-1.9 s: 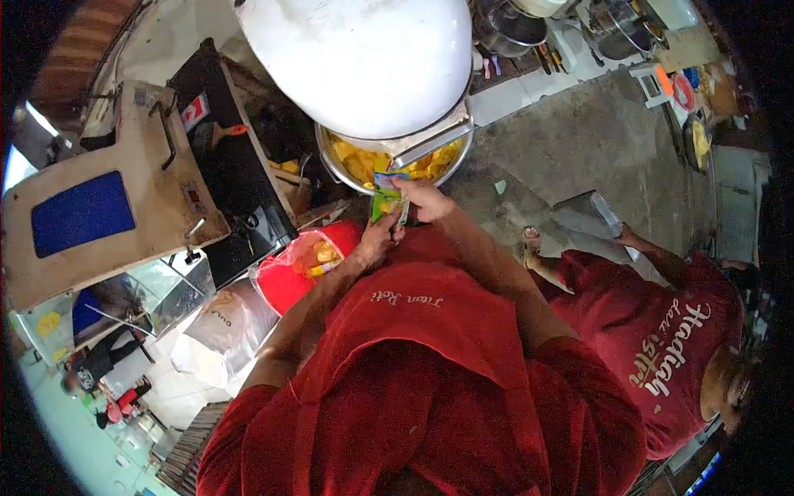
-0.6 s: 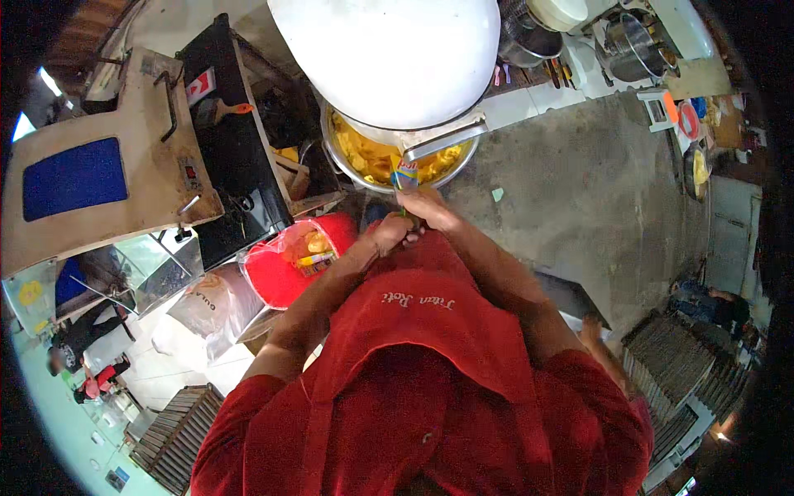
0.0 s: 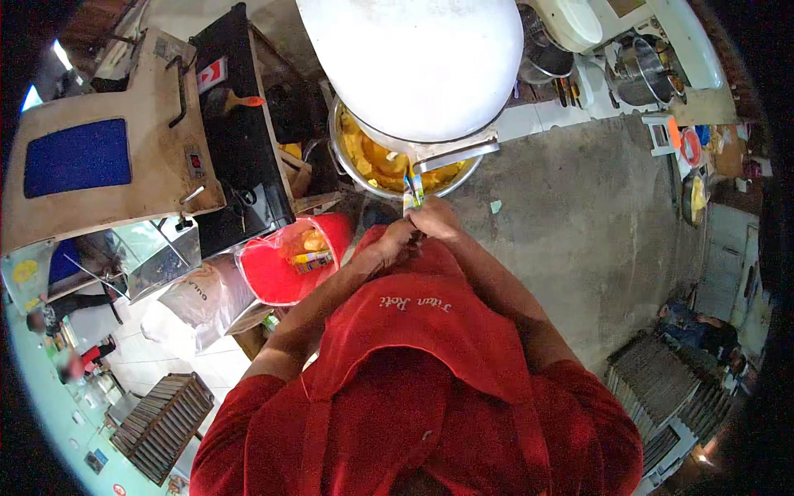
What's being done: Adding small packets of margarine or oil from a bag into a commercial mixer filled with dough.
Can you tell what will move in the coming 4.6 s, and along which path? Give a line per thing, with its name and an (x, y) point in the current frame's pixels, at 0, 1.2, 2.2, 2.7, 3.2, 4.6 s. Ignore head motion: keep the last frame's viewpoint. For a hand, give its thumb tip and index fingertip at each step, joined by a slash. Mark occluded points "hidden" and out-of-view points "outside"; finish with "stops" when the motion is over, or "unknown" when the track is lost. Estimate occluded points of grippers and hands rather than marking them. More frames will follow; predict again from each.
yellow condensed milk pouch: (413, 196) (432, 213) (428, 214) (428, 204) (431, 208) (354, 230)
left hand: (421, 226)/(425, 230) (413, 181)/(411, 189) (416, 199)/(417, 201) (432, 190)/(438, 197) (425, 186)/(431, 195) (333, 294)/(340, 290)
right hand: (411, 208)/(417, 213) (429, 228)/(428, 236) (428, 209)/(436, 207) (428, 221)/(430, 223) (423, 230)/(424, 234) (355, 255)/(345, 241)

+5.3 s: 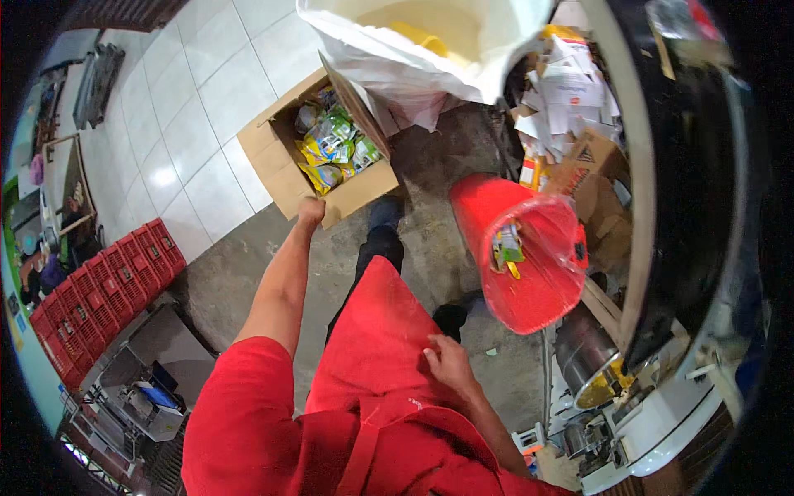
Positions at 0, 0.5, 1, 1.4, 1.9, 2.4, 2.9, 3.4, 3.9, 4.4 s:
yellow condensed milk pouch: (323, 177) (328, 171) (307, 184) (396, 362) outside outside (617, 455) (607, 423) (593, 464) (563, 490)
black-handled scissors: hidden hidden hidden hidden hidden hidden (660, 315) (658, 342) (624, 470) outside
left hand: (323, 201)/(321, 208) (337, 183)/(323, 183) (311, 214)/(307, 216) (359, 351)/(358, 345) (562, 492)/(567, 488) outside/(575, 490) (603, 469)/(618, 447) (601, 430)/(604, 408) (604, 457)/(608, 447) (573, 487)/(572, 481)
right hand: (431, 349)/(435, 336) (413, 332)/(417, 324) (396, 300)/(403, 283) (410, 358)/(420, 353) outside outside (653, 321)/(655, 326) (645, 346)/(651, 358) (603, 476)/(635, 468) outside

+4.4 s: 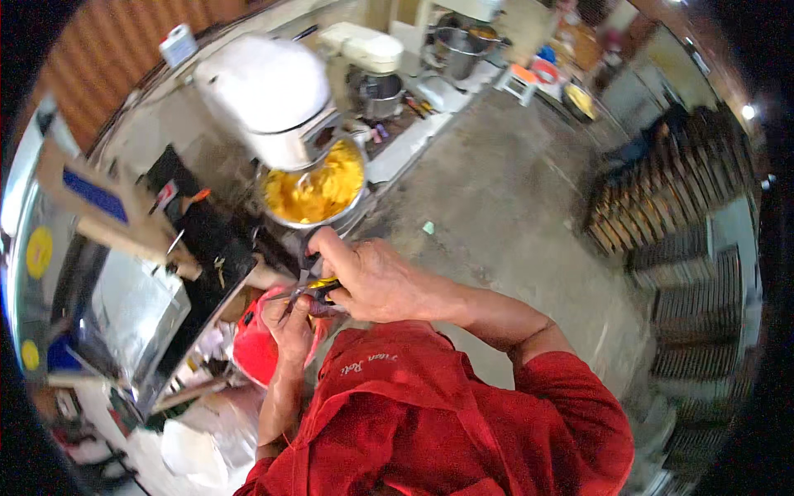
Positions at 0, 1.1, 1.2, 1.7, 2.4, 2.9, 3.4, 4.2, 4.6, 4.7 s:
yellow condensed milk pouch: (320, 293) (365, 303) (364, 298) (382, 287) (379, 253) (380, 261) (381, 262) (391, 268) stops
black-handled scissors: (306, 278) (407, 298) (403, 295) (460, 285) (490, 291) (470, 274) stops
left hand: (301, 297)/(305, 294) (335, 294)/(345, 284) (344, 292)/(348, 286) (344, 275)/(355, 261) (340, 234)/(349, 224) (342, 241)/(354, 232) (345, 239)/(356, 234) (358, 246)/(370, 238) stops
right hand: (340, 290)/(328, 253) (412, 317)/(436, 276) (411, 316)/(434, 276) (453, 303)/(484, 269) (481, 317)/(500, 301) (471, 304)/(487, 280) (470, 294)/(482, 280) (467, 299)/(483, 278) (477, 307)/(491, 282) (476, 306)/(488, 285)

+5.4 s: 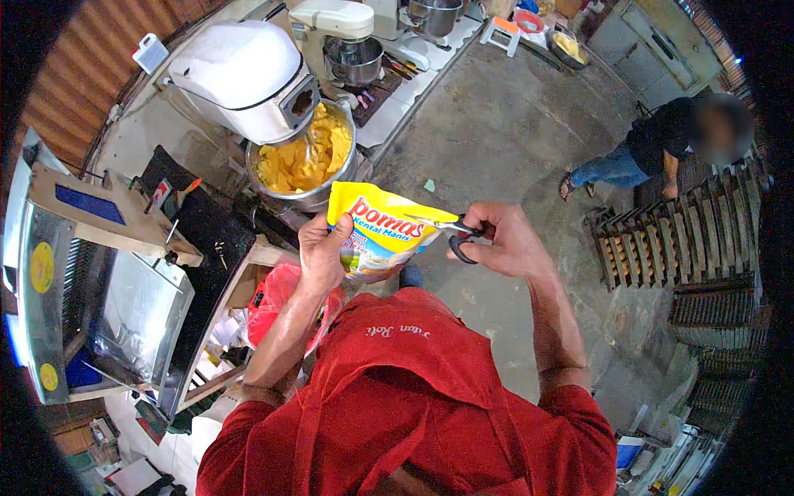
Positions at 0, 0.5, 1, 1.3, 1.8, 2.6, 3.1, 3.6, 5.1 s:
yellow condensed milk pouch: (383, 231) (383, 234) (374, 233) (365, 235) (360, 244) (347, 252) (336, 259) (337, 263) (341, 321)
black-handled scissors: (454, 229) (439, 231) (419, 222) (398, 211) (369, 215) (351, 232) (343, 241) (331, 253) (268, 183)
left hand: (348, 216)/(356, 208) (350, 220)/(358, 212) (346, 230)/(353, 223) (338, 239)/(346, 233) (341, 254)/(343, 247) (335, 265)/(335, 258) (323, 277)/(328, 268) (329, 276)/(331, 269) (330, 350)/(336, 345)
right hand: (456, 254)/(473, 239) (448, 243)/(466, 231) (426, 233)/(442, 216) (415, 216)/(417, 197) (388, 214)/(381, 194) (368, 221)/(359, 210) (363, 238)/(350, 216) (346, 238)/(338, 230) (275, 201)/(286, 184)

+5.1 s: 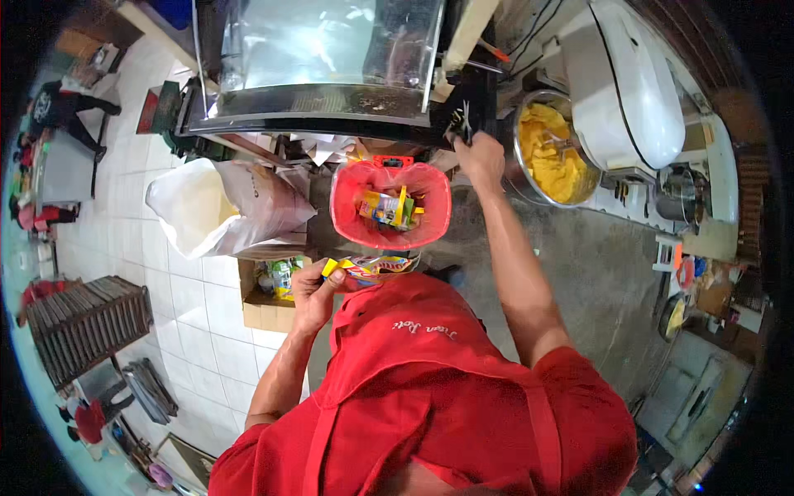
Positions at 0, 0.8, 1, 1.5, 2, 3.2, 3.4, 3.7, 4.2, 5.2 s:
yellow condensed milk pouch: (372, 268) (534, 285) (599, 310) (666, 301) (703, 299) (697, 226) (697, 223) (705, 223) (702, 224) (695, 226)
left hand: (341, 271)/(347, 272) (539, 281)/(533, 284) (608, 302)/(602, 304) (680, 291)/(677, 292) (713, 289)/(710, 290) (692, 210)/(689, 214) (694, 216)/(688, 216) (705, 226)/(701, 221) (699, 227)/(698, 222) (686, 232)/(682, 235)
right hand: (451, 143)/(471, 145) (525, 287)/(526, 269) (581, 323)/(590, 290) (653, 308)/(655, 292) (695, 298)/(695, 291) (704, 233)/(701, 233) (704, 227)/(702, 227) (708, 221)/(706, 221) (706, 226)/(705, 223) (705, 231)/(704, 228)

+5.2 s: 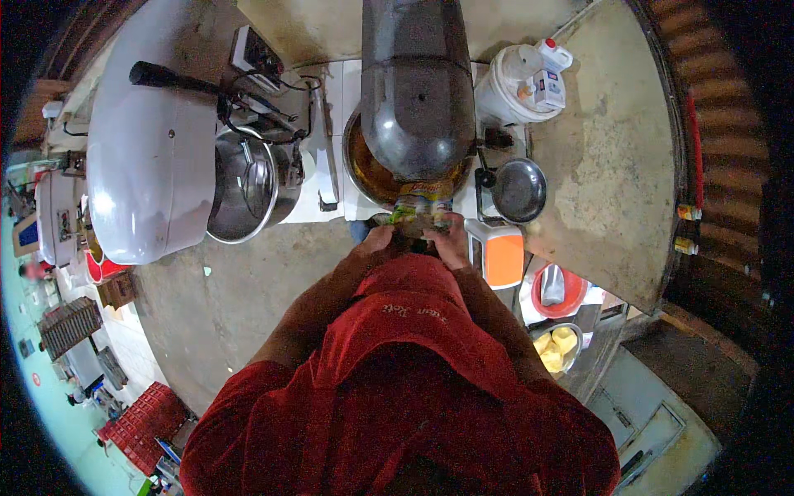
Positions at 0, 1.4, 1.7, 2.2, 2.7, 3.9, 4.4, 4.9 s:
yellow condensed milk pouch: (419, 213) (406, 208) (401, 213) (404, 210) (406, 218) (416, 219) (421, 213) (409, 215)
left hand: (395, 229)/(401, 232) (398, 220)/(409, 218) (401, 229)/(406, 226) (403, 233)/(406, 229) (408, 244)/(415, 239) (420, 229)/(422, 232) (415, 201)/(418, 205) (397, 187)/(398, 191)
right hand: (429, 227)/(438, 218) (408, 239)/(409, 225) (416, 240)/(422, 234) (397, 219)/(397, 225) (403, 197)/(404, 191) (417, 230)/(419, 226) (420, 229)/(422, 233) (410, 242)/(407, 234)

